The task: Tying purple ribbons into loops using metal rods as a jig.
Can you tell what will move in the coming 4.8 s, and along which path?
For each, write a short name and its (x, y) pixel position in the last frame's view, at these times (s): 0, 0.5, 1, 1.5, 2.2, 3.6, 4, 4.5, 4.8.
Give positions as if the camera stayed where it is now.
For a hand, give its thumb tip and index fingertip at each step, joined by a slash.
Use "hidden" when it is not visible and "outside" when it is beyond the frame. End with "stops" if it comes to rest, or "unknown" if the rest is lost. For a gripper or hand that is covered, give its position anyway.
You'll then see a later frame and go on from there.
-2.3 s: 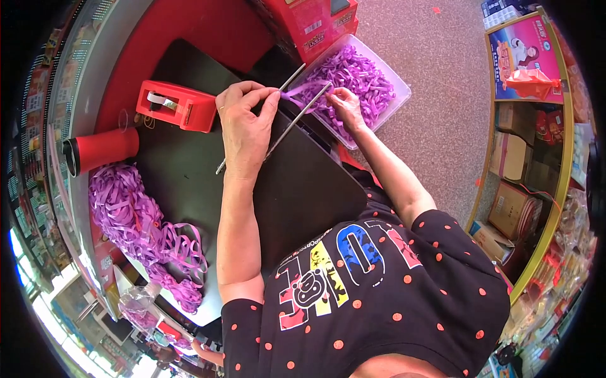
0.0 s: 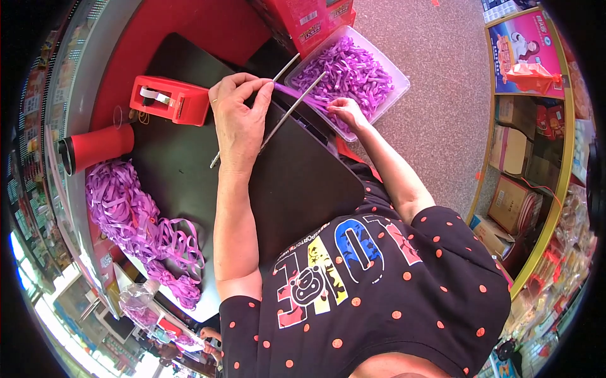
purple ribbon: (303, 98) (308, 105) (343, 128) (349, 135) (227, 54) (320, 110) (314, 113) (267, 75) (295, 86)
left hand: (270, 88)/(265, 84) (269, 86)/(265, 82) (268, 80)/(264, 75) (271, 76)/(269, 72) (277, 90)/(277, 80) (273, 90)/(271, 81) stops
right hand: (323, 107)/(325, 107) (344, 130)/(343, 126) (401, 183)/(407, 179) (420, 196)/(420, 187) outside (397, 130)/(375, 114) (417, 121)/(365, 95) (248, 13)/(227, 13) (275, 46)/(259, 42)

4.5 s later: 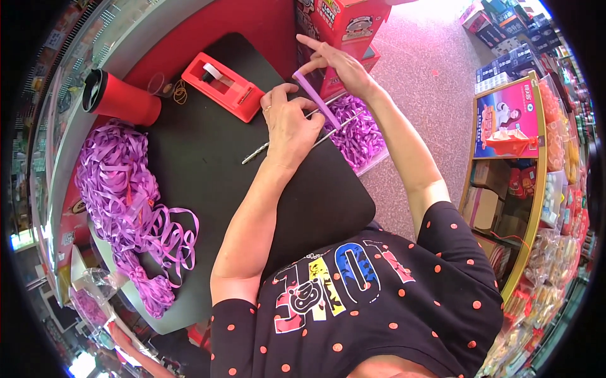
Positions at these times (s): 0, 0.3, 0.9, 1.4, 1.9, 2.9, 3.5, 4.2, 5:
purple ribbon: (317, 99) (331, 117) (332, 118) (329, 118) (331, 117) hidden (333, 116) stops
piece of clear tape: hidden hidden hidden hidden hidden (235, 75) (257, 90) (308, 97) (368, 142)
left hand: (316, 115)/(313, 108) (317, 115)/(314, 106) (312, 111)/(311, 93) (344, 130)/(367, 128) (328, 130)/(353, 119) unknown
right hand: (327, 44)/(303, 36) (325, 79)/(308, 71) (359, 125)/(353, 121) (349, 118)/(348, 110) (372, 117)/(361, 111) (236, 75)/(243, 78) (260, 87)/(265, 89) (314, 93)/(318, 95) (375, 143)/(375, 142)

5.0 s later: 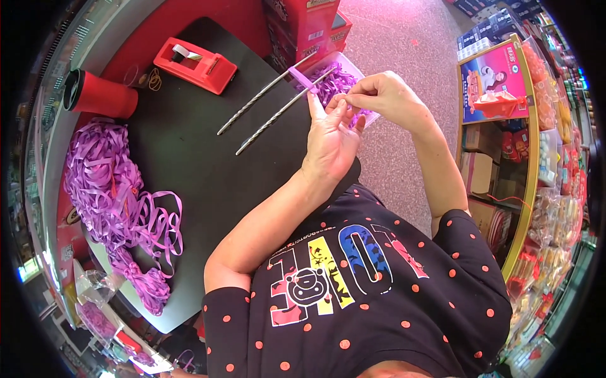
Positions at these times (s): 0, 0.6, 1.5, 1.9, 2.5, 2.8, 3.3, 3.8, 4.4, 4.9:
piece of clear tape: (344, 99) (352, 93) (304, 74) (304, 76) (303, 76) hidden hidden hidden hidden hidden
right hand: (351, 99)/(352, 99) (361, 93)/(354, 93) (309, 75)/(312, 74) (309, 76)/(313, 76) (308, 78)/(314, 69) (321, 65)/(316, 71) (308, 87)/(290, 94) (307, 88)/(289, 94) (309, 85)/(303, 92) (310, 70)/(311, 77)

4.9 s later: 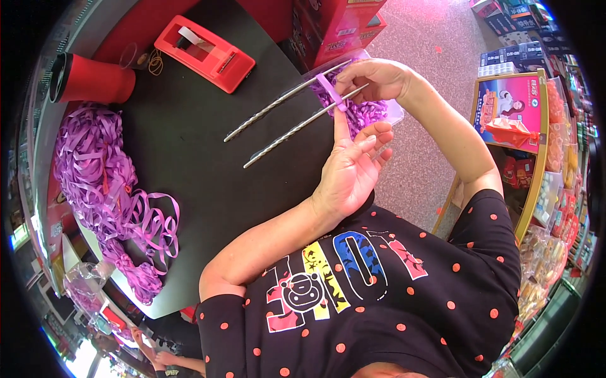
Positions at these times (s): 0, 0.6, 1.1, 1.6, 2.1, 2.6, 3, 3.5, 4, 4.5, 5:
purple ribbon: (331, 92) (333, 90) (333, 91) (334, 91) (330, 87) (333, 88) (331, 88) (328, 87) (347, 77) hidden hidden
purple ribbon: hidden hidden hidden hidden hidden hidden hidden hidden (153, 251) (168, 228) (146, 248)
left hand: (373, 138)/(344, 102) (375, 137)/(345, 100) (371, 138)/(344, 104) (373, 138)/(343, 105) (374, 136)/(354, 99) (376, 143)/(344, 104) (377, 141)/(342, 107) (375, 139)/(348, 98) (238, 215)/(237, 166) (156, 258)/(156, 255) (132, 262)/(131, 253)
right hand: (339, 75)/(338, 83) (351, 72)/(355, 87) (332, 93)/(329, 95) (333, 96)/(327, 96) (333, 100)/(346, 88) (350, 87)/(355, 83) (348, 92)/(349, 89) (336, 73)/(332, 81) (344, 69)/(336, 68) (386, 65)/(379, 59) (410, 93)/(409, 82)

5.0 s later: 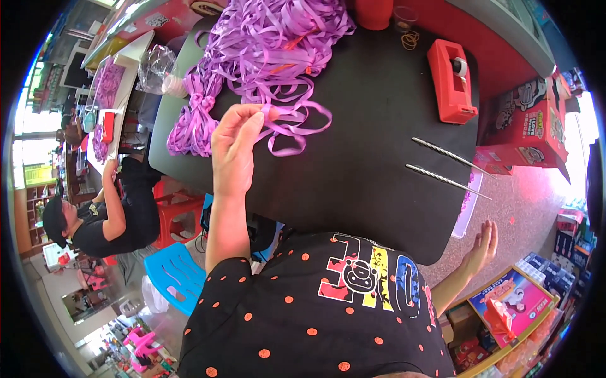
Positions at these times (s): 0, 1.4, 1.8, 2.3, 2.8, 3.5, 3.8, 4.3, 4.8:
purple ribbon: (289, 123) (528, 225) (508, 215) (503, 174) (487, 170) (470, 177) (469, 175) (461, 173) (445, 171)
left hand: (256, 114)/(264, 108) (515, 222)/(513, 227) (513, 202)/(512, 208) (503, 166)/(500, 165) (490, 165)/(487, 159) (476, 166)/(480, 161) (470, 166)/(472, 161) stops
right hand: (489, 227)/(492, 220) (538, 227)/(540, 205) (520, 218)/(525, 212) (490, 190)/(487, 184) (481, 181)/(476, 177) (467, 175)/(462, 173) (469, 175)/(464, 170) (453, 168)/(454, 163) (427, 178)/(426, 177)

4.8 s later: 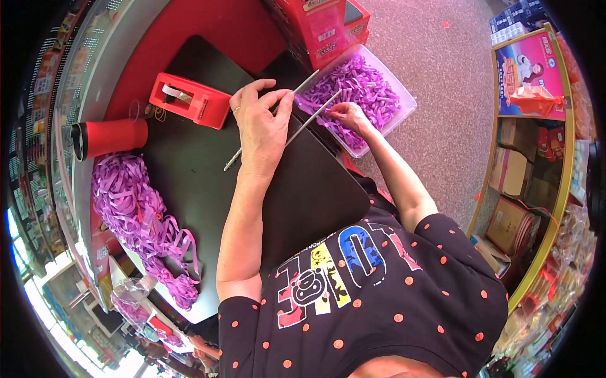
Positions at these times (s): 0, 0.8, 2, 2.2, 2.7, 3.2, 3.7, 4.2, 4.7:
purple ribbon: (312, 107) (312, 105) (323, 121) (335, 132) (353, 147) (369, 161) (253, 57) (301, 88) (332, 122)
right hand: (328, 114)/(329, 112) (339, 106)/(337, 105) (358, 159)/(357, 154) (378, 179)/(380, 174) (405, 215)/(409, 204) (453, 257)/(461, 243) outside (262, 39)/(256, 42) (388, 137)/(374, 124)

